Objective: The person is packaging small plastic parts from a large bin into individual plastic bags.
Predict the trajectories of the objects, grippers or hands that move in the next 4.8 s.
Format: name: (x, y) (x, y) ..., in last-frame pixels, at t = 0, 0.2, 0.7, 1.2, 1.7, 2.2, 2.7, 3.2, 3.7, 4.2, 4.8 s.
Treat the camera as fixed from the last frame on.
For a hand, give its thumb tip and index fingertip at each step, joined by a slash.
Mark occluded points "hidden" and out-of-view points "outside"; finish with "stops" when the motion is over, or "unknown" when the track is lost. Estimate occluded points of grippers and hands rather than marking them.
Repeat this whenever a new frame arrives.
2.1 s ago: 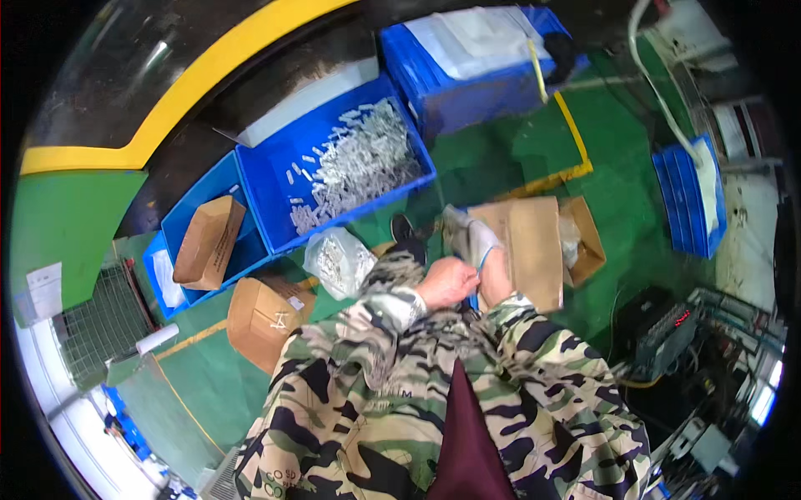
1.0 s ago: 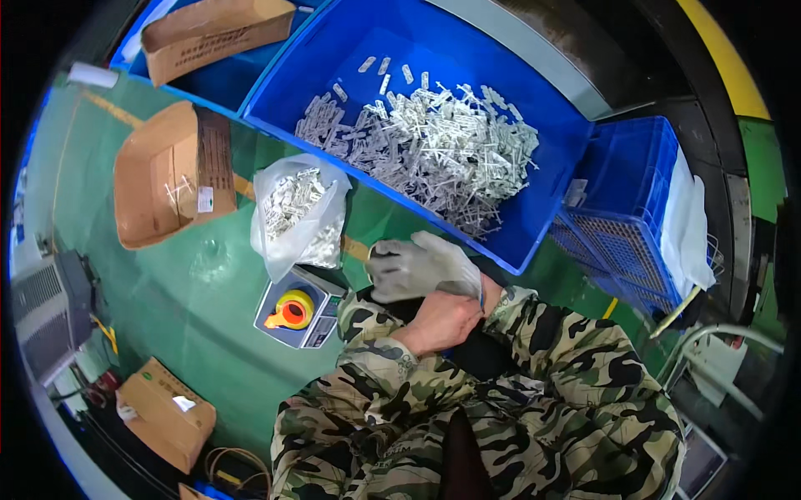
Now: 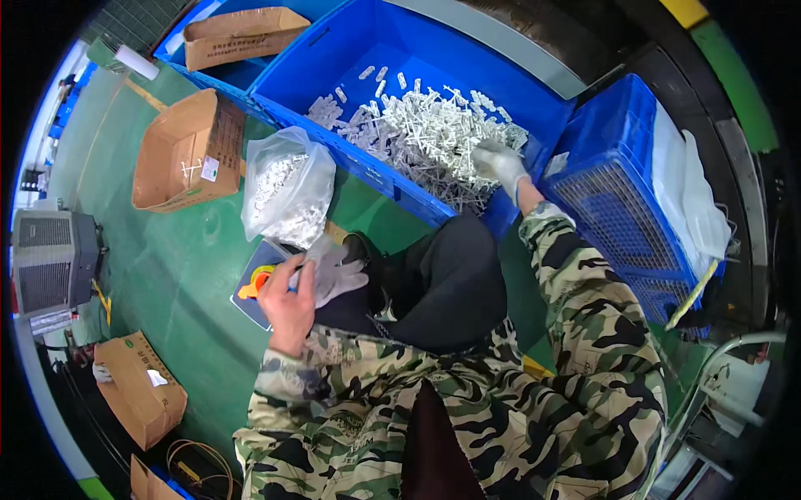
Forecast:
grey work glove with blue cuff: (330, 272) (324, 268) (313, 259) (316, 259) (301, 267) (315, 259) (318, 269) (317, 272) (291, 258) (271, 271) (253, 273)
large tangle of white plastic sprues: hidden hidden hidden hidden hidden (482, 125) (471, 156) (478, 122) (471, 101) (226, 69) (212, 174)
left hand: (310, 268)/(303, 261) (298, 272)/(292, 266) (289, 277)/(284, 273) (292, 272)/(286, 270) (287, 275)/(280, 274) (297, 260)/(291, 262) (294, 256)/(289, 260) (293, 258)/(288, 262) (295, 262)/(290, 270) (295, 269)/(287, 276) (269, 273)/(264, 281)
right hand: (474, 149)/(471, 150) (443, 181)/(448, 158) (435, 169)/(436, 165) (449, 178)/(452, 173) (454, 189)/(452, 188) (503, 133)/(506, 121) (481, 166)/(483, 170) (492, 137)/(488, 134) (489, 125)/(489, 129) (253, 53)/(251, 56) (200, 136)/(185, 131)

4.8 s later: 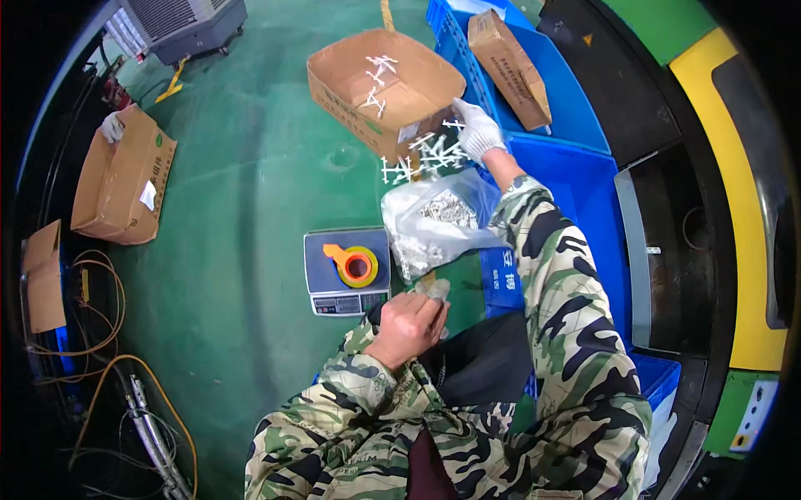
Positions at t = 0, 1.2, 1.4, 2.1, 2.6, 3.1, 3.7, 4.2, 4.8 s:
grey work glove with blue cuff: (433, 291) (463, 338) (480, 352) (469, 268) (451, 254) (506, 277) (483, 285) (497, 251) (516, 257)
single white plastic sprue: hidden (485, 295) (476, 325) (448, 196) hidden hidden hidden hidden hidden
small cluster of white plastic sprues: hidden hidden hidden hidden (447, 220) (433, 231) (442, 128) (396, 75) (396, 75)
left hand: (446, 306)/(439, 308) (491, 314)/(475, 268) (490, 323)/(487, 322) (479, 207)/(475, 214) (445, 223)/(444, 233) (523, 307)/(512, 296) (520, 311)/(507, 303) (519, 259)/(510, 256) (486, 224)/(471, 206)
right hand: (463, 121)/(456, 99) (528, 291)/(533, 241) (508, 323)/(510, 280) (531, 268)/(530, 254) (454, 218)/(452, 209) (453, 236)/(450, 235) (470, 132)/(476, 133) (510, 197)/(512, 193) (518, 241)/(514, 236)

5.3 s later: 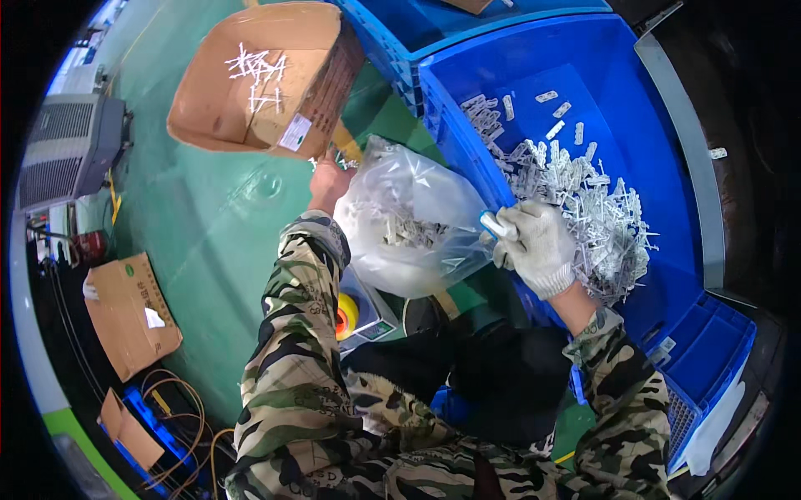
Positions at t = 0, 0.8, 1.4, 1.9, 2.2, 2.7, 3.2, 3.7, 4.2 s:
grey work glove with blue cuff: (503, 240) (500, 235) (492, 222) (522, 287) (561, 311) (577, 295) stops
few linked white plastic sprues: (333, 162) (280, 148) hidden hidden hidden hidden hidden hidden hidden
bunch of white plastic sprues: hidden hidden hidden hidden hidden hidden (579, 220) (580, 220) (597, 229)
left hand: (355, 168)/(334, 146) (290, 160)/(287, 155) (504, 288)/(471, 242) (526, 260)/(519, 244) (558, 310)/(577, 298) (573, 298)/(579, 286) (575, 299)/(580, 287) (578, 298)/(578, 288) (573, 294)/(573, 284)
right hand: (512, 234)/(503, 227) (513, 230)/(506, 220) (494, 213)/(498, 218) (538, 320)/(539, 290) (595, 257)/(610, 223) (557, 203)/(556, 198) (588, 233)/(591, 223) (588, 232)/(591, 228) (593, 241)/(595, 229)

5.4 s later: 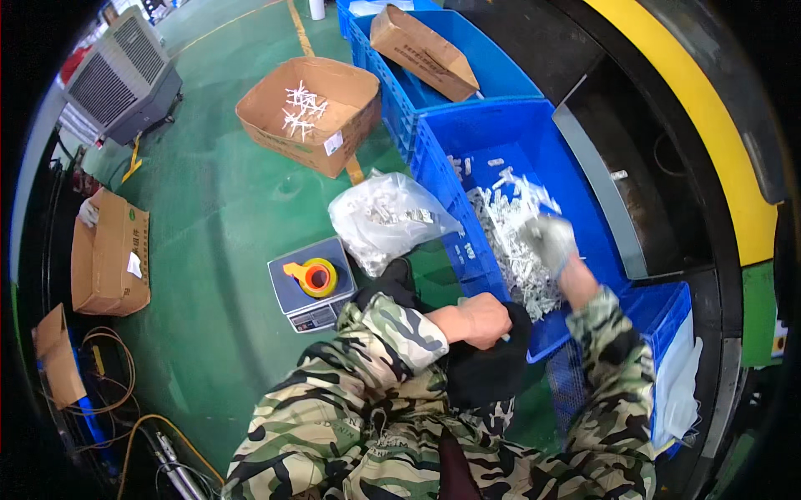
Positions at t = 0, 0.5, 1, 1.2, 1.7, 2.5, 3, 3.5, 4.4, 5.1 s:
grey work glove with blue cuff: (468, 304) (451, 282) (434, 268) (471, 242) (482, 222) (482, 221) (492, 225) (531, 327) (466, 278) (459, 300)
bunch of white plastic sprues: (523, 204) (303, 105) (303, 105) hidden hidden hidden hidden hidden hidden hidden
bunch of white plastic sprues: hidden hidden hidden hidden hidden (514, 255) (531, 261) (344, 95) hidden hidden
left hand: (484, 339)/(489, 329) (485, 311)/(482, 306) (472, 283)/(470, 277) (471, 249)/(469, 237) (486, 226)/(482, 219) (481, 226)/(476, 219) (491, 231)/(486, 224) (524, 329)/(525, 321) (506, 301)/(505, 300) (490, 327)/(492, 323)
right hand: (524, 219)/(523, 219) (416, 140)/(425, 143) (527, 283)/(527, 288) (505, 280)/(514, 275) (492, 281)/(492, 274) (501, 274)/(502, 275) (532, 268)/(531, 265) (538, 274)/(544, 272) (516, 267)/(516, 264) (476, 264)/(481, 263)

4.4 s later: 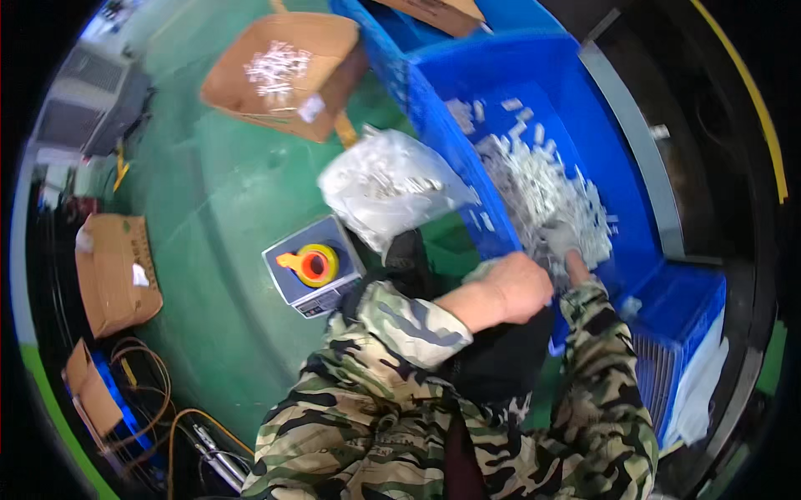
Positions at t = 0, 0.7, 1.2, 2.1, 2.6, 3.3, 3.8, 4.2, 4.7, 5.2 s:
grey work glove with blue cuff: (482, 271) (474, 295) (492, 289) (493, 288) (487, 288) (483, 291) (478, 286) (486, 301) (480, 295) (481, 295)
bunch of white plastic sprues: hidden hidden (530, 255) (562, 255) (566, 253) (474, 103) (304, 67) hidden hidden hidden
left hand: (530, 303)/(529, 299) (510, 327)/(513, 320) (511, 322)/(508, 318) (518, 325)/(517, 320) (514, 323)/(514, 318) (518, 324)/(519, 321) (520, 328)/(518, 322) (495, 337)/(492, 332) (507, 337)/(501, 331) (513, 342)/(507, 333)
right hand: (543, 231)/(543, 225) (496, 225)/(503, 222) (542, 242)/(541, 242) (550, 257)/(558, 261) (583, 253)/(577, 257) (486, 110)/(508, 107) (550, 200)/(553, 192) (515, 284)/(518, 284) (535, 286)/(535, 286) (589, 253)/(592, 244)

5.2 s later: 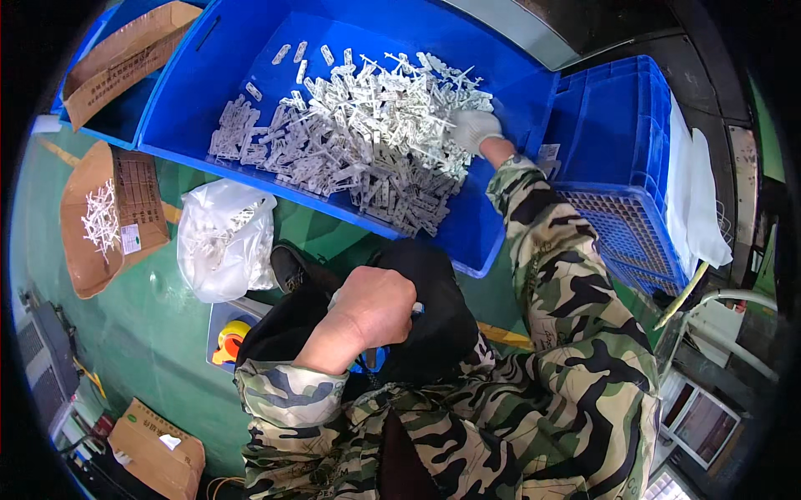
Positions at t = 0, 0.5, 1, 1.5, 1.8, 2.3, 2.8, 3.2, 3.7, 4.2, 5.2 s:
bunch of white plastic sprues: hidden hidden hidden (454, 145) (457, 119) (444, 123) (172, 159) (69, 298) hidden hidden hidden
left hand: (407, 319)/(395, 313) (397, 320)/(386, 314) (407, 315)/(398, 308) (400, 313)/(395, 306) (393, 315)/(391, 307) (389, 310)/(388, 301) (389, 308)/(392, 299) (388, 302)/(390, 296) (389, 310)/(387, 305) (391, 319)/(391, 315) (390, 311)/(385, 306)
right hand: (462, 133)/(460, 120) (461, 147)/(460, 140) (477, 167)/(479, 160) (470, 154)/(477, 159) (472, 147)/(470, 148) (471, 147)/(465, 146) (213, 144)/(233, 136) (139, 198)/(151, 173) (447, 164)/(453, 158) (421, 119)/(444, 94) (415, 184)/(424, 175)

